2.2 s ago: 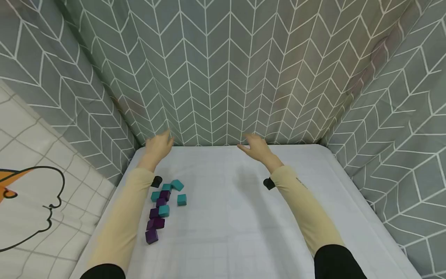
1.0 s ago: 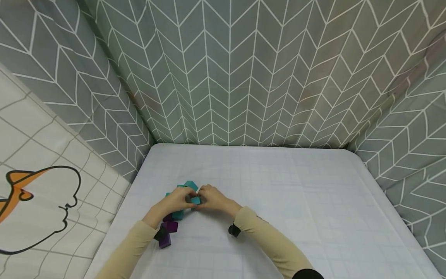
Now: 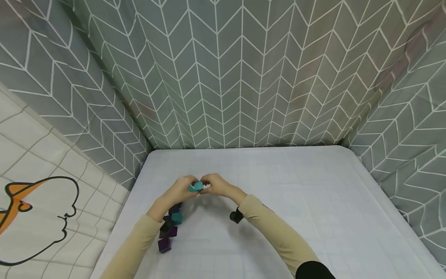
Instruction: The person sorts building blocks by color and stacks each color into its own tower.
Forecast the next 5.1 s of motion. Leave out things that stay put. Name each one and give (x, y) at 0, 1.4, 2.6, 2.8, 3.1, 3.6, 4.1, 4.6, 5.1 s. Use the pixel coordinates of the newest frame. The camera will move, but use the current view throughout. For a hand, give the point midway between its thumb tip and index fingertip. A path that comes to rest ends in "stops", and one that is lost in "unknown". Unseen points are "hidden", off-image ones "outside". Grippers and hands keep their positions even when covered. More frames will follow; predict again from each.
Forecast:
teal block: (199, 186) (270, 190) (274, 216) stops
left hand: (197, 190) (270, 195) (274, 223) (274, 222) (274, 222) (274, 221) (271, 209) (244, 165) (194, 160)
right hand: (197, 191) (270, 194) (274, 221) stops

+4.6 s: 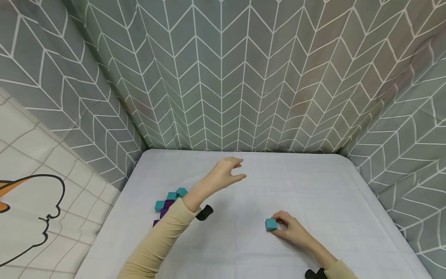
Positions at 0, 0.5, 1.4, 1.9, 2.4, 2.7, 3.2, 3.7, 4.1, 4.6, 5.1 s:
teal block: (172, 196) (172, 196) (172, 195) (174, 195) (174, 195) (173, 194) (174, 174) (201, 179) (230, 199) (252, 219) (261, 224)
left hand: (243, 171) (190, 163) (170, 201) (169, 203) (169, 203) (168, 201) (170, 181) (200, 184) (230, 204) (254, 224) (263, 229)

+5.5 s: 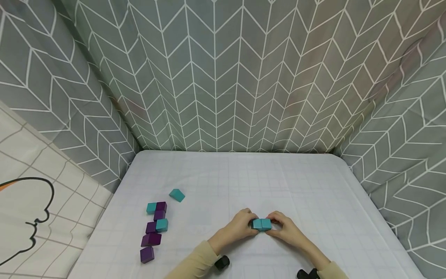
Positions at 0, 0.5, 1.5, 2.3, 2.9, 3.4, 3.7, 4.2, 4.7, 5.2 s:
teal block: (151, 208) (151, 208) (151, 208) (151, 208) (151, 208) (151, 207) (151, 207) (152, 207) (152, 207) (146, 193)
left hand: (259, 229) (258, 229) (259, 227) (203, 185) (151, 203) (149, 207) (149, 211) (150, 211) (150, 211) (144, 197)

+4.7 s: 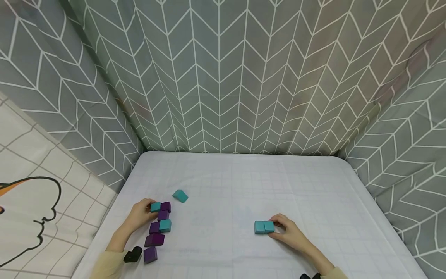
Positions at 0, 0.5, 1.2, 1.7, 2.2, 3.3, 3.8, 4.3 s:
teal block: (155, 207) (150, 193) (187, 171) (226, 177) (258, 202) (270, 223) stops
left hand: (153, 211) (148, 197) (187, 174) (227, 183) (259, 208) (270, 229) stops

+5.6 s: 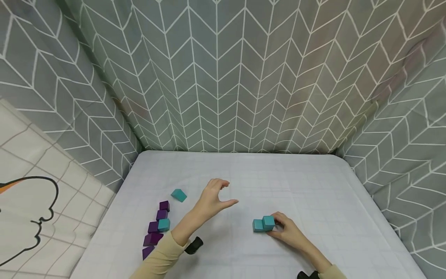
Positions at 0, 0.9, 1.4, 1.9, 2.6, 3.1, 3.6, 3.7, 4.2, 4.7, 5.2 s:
teal block: (164, 225) (164, 225) (164, 225) (166, 225) (166, 225) (183, 202) (222, 199) (230, 200) (252, 214) (258, 220) (260, 220)
purple block: (162, 215) hidden hidden hidden (150, 214) stops
left hand: (232, 195) (169, 221) (166, 227) (164, 230) (166, 229) (184, 208) (226, 202) (233, 205) (254, 220) (260, 225) (261, 226)

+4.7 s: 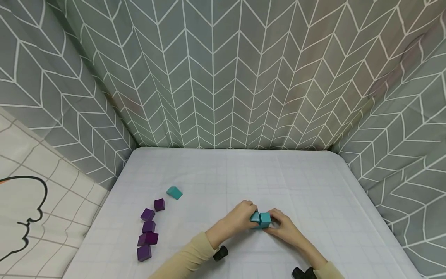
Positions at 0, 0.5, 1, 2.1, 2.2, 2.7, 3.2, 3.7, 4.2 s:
left hand: (256, 223) (258, 224) (258, 223) (210, 203) (199, 199) (174, 194) stops

